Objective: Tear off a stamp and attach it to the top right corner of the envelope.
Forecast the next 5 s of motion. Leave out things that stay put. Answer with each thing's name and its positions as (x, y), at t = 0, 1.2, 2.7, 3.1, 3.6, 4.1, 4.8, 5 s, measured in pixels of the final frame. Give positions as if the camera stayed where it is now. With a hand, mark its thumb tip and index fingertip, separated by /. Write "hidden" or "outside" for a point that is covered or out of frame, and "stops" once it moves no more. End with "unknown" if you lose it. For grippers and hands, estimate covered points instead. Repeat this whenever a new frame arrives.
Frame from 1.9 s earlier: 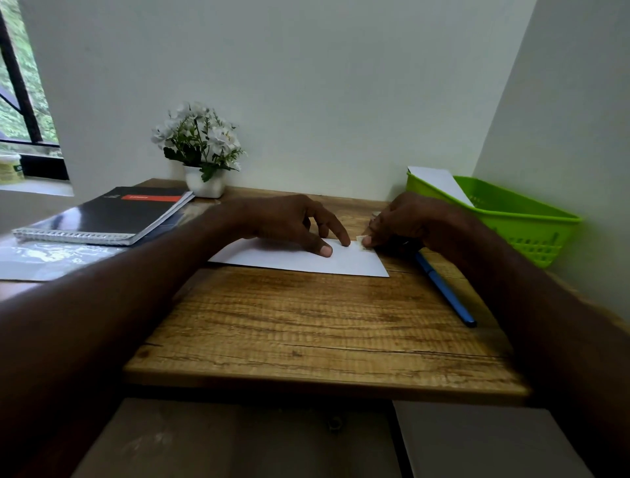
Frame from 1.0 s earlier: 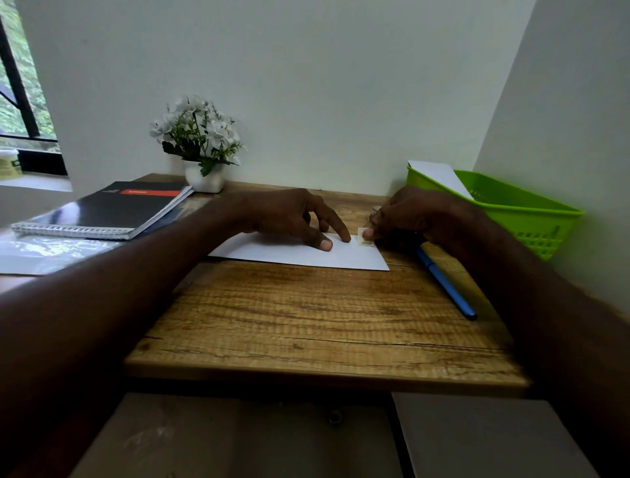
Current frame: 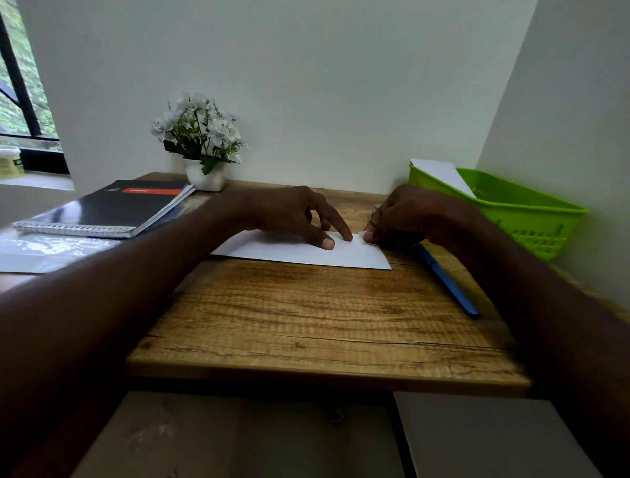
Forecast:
white envelope: (302, 250) (302, 250) (302, 250) (302, 250) (302, 250) (302, 250) (292, 241) (290, 243)
left hand: (333, 242)/(350, 231) (340, 236)/(363, 228) (343, 242)/(359, 230) (344, 242)/(362, 228) (344, 241)/(360, 229) (343, 243)/(350, 230) (272, 194)/(257, 194) (226, 200)/(201, 193)
right hand: (364, 239)/(368, 235) (374, 230)/(382, 227) (371, 243)/(380, 240) (363, 231)/(382, 230) (376, 227)/(383, 229) (373, 233)/(383, 235) (301, 252)/(312, 216) (298, 256)/(305, 214)

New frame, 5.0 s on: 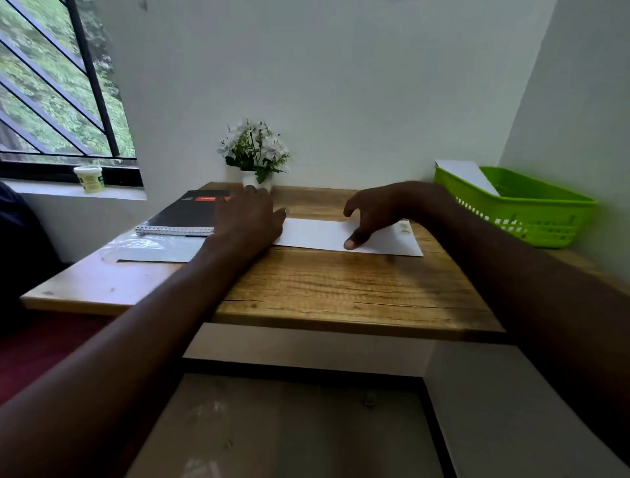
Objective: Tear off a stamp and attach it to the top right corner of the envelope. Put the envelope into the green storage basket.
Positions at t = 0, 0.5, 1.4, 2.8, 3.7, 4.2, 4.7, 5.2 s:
white envelope: (340, 237) (348, 197) (500, 118) (476, 176) (469, 176) stops
left hand: (284, 205)/(262, 200) (285, 173)/(282, 169) (430, 81)/(431, 72) (468, 177)/(454, 168) (326, 210)/(318, 199) (324, 225)/(318, 222) (164, 197)/(164, 188) (184, 233)/(187, 226)
right hand: (343, 247)/(345, 214) (376, 178)/(370, 172) (545, 118)/(536, 104) (492, 206)/(502, 210) (332, 209)/(333, 209) (330, 221)/(334, 227) (319, 218)/(318, 218) (236, 234)/(237, 235)

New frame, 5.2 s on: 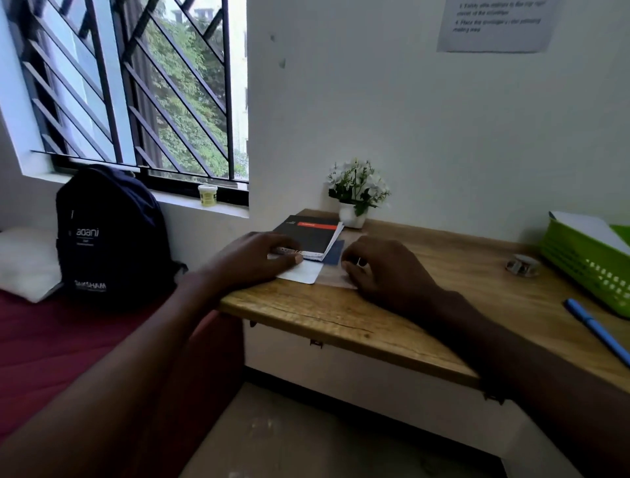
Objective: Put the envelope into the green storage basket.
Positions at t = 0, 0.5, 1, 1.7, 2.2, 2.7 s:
roll of stamps: (522, 265) (522, 265) (498, 258) (467, 249) (476, 252) (476, 252)
blue pen: (600, 332) (600, 332) hidden hidden (607, 339) (524, 257)
left hand: (300, 257)/(301, 250) (360, 237)/(354, 241) (468, 265)/(449, 250) (453, 258)/(439, 245) (465, 265)/(456, 255) (455, 255)/(448, 249)
right hand: (347, 265)/(347, 265) (400, 246)/(399, 246) (513, 265)/(529, 262) (456, 250)/(478, 246) (564, 310)/(587, 305) (523, 261)/(532, 257)

